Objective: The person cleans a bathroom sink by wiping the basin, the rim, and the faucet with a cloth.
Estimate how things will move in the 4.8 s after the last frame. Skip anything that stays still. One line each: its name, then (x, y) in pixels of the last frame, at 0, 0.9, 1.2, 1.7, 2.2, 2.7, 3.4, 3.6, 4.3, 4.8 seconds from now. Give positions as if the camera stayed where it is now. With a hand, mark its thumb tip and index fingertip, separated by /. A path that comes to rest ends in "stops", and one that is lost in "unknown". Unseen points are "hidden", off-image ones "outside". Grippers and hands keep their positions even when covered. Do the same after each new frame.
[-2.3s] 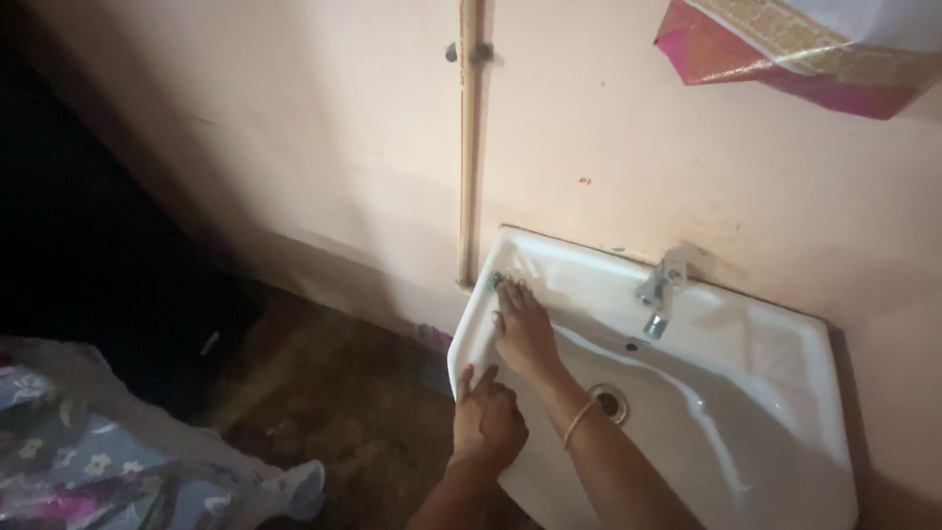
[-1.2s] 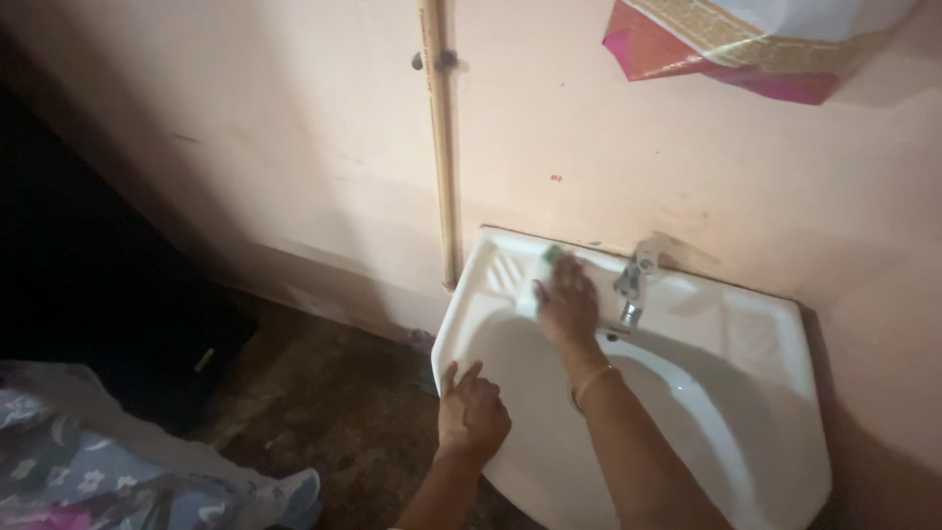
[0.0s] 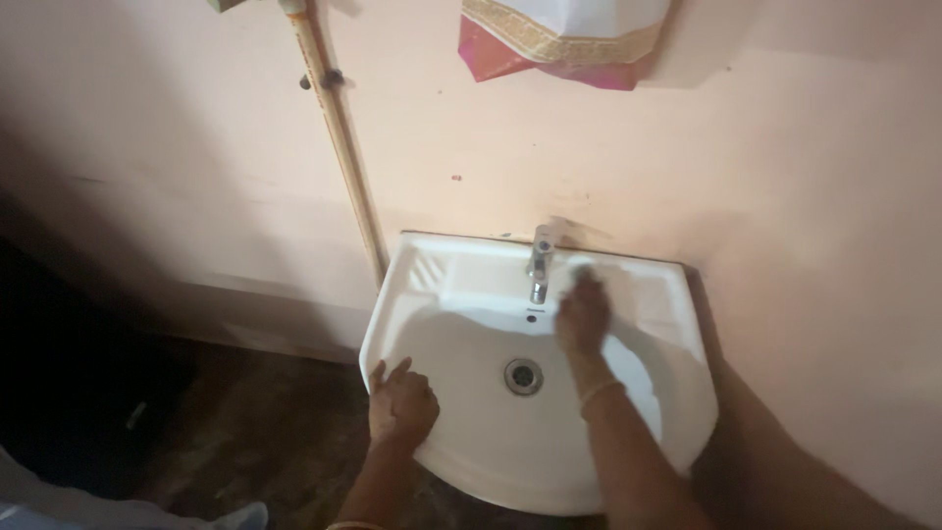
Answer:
small green scrub cloth: (583, 275) (633, 273) (564, 268) (564, 268) (584, 269) (589, 268) (678, 340) (669, 379) (548, 452) (519, 451)
left hand: (426, 388)/(423, 391) (429, 383)/(428, 388) (428, 384)/(426, 389) (426, 387)/(425, 394) (426, 387)/(423, 393) (428, 389)/(426, 394) (417, 386)/(416, 392) (418, 384)/(415, 385) (455, 407)/(445, 411) (446, 419)/(444, 418)
right hand: (569, 294)/(583, 269) (608, 286)/(629, 264) (566, 290)/(576, 264) (559, 297)/(568, 270) (588, 285)/(586, 272) (592, 285)/(590, 269) (636, 376)/(678, 343) (621, 409)/(674, 376) (548, 465)/(539, 455) (449, 477)/(455, 453)

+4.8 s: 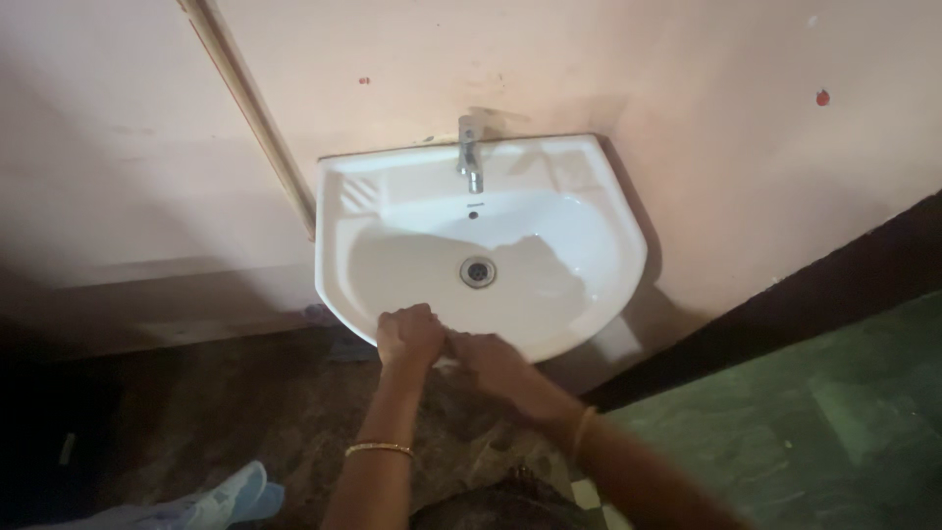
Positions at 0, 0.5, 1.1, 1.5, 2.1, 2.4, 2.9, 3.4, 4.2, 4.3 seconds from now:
small green scrub cloth: (506, 333) (480, 339) (485, 343) (521, 327) (386, 295) (404, 296) (432, 297) (457, 297) (532, 307) (483, 298)
left hand: (433, 327)/(430, 329) (438, 313)/(428, 323) (447, 300)/(435, 321) (515, 313)/(512, 314) (448, 309)/(414, 287) (528, 319)/(509, 319) (552, 313)/(543, 306) (492, 315)/(469, 289) (543, 314)/(526, 292) (508, 321)/(493, 303)
right hand: (453, 369)/(451, 351) (460, 364)/(473, 337) (479, 348)/(499, 353) (506, 332)/(508, 324) (544, 287)/(553, 288) (541, 288)/(549, 288) (542, 290)/(552, 294) (543, 292)/(553, 293) stops

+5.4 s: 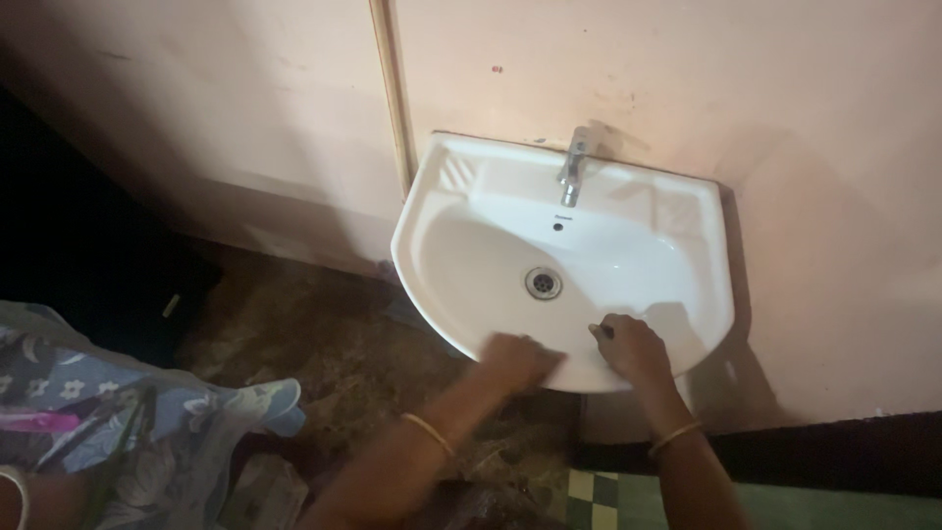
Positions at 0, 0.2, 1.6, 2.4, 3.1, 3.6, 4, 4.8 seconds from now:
small green scrub cloth: hidden hidden (656, 337) (501, 348) (512, 346) (520, 345) (619, 313) (611, 352)
left hand: (548, 363)/(544, 359) (576, 365)/(567, 371) (481, 324)/(470, 324) (482, 326)/(471, 325) (478, 332)/(471, 336) (483, 324)/(473, 323) (479, 325)/(468, 327) (514, 348)/(499, 312)
right hand: (594, 328)/(607, 341) (584, 313)/(589, 324) (617, 364)/(631, 372) (493, 349)/(491, 350) (489, 332)/(483, 331) (541, 350)/(559, 325) (593, 338)/(616, 305) (615, 320)/(616, 296)

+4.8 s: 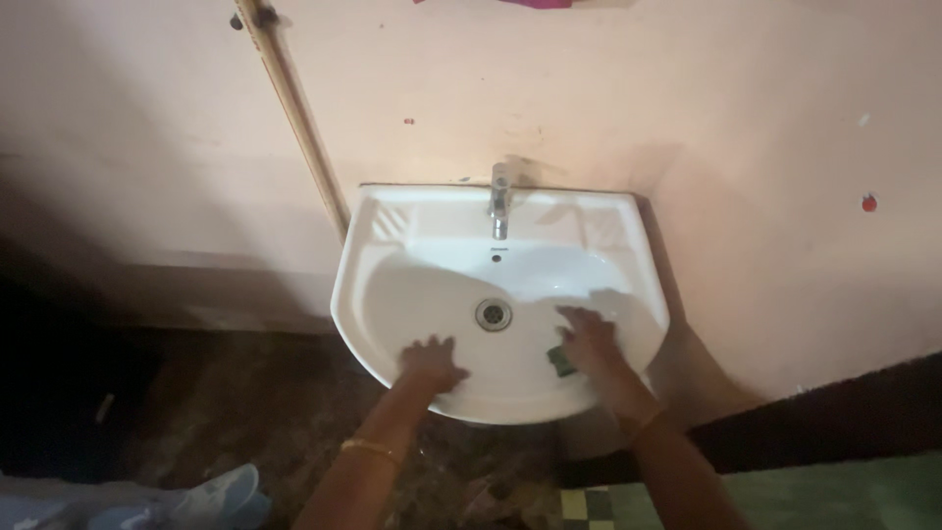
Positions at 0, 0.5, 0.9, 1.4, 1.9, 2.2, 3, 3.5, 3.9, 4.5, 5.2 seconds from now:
small green scrub cloth: (562, 361) (564, 315) (449, 302) (486, 302) (424, 281) (439, 288) (507, 280) (468, 283) (508, 287) (503, 290) (541, 300)
left hand: (469, 373)/(451, 339) (576, 337)/(571, 308) (452, 314)/(442, 277) (487, 310)/(484, 301) (430, 307)/(420, 275) (446, 307)/(439, 288) (525, 292)/(504, 291) (489, 307)/(475, 283) (532, 316)/(508, 288) (538, 324)/(510, 298) (561, 338)/(544, 305)
right hand: (561, 329)/(559, 306) (589, 333)/(594, 332) (593, 331)/(593, 329) (592, 331)/(593, 327) (586, 330)/(588, 329) (586, 333)/(588, 330) (594, 329)/(596, 328) stops

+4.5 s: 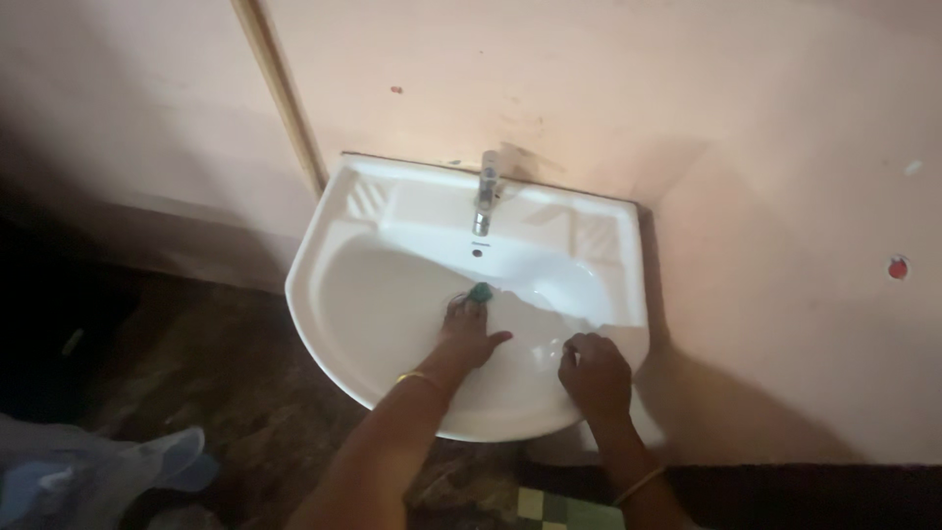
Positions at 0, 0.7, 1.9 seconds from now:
small green scrub cloth: (478, 294) (519, 308) (579, 265)
left hand: (511, 334)/(486, 302) (535, 350)/(523, 311) (615, 301)/(602, 260)

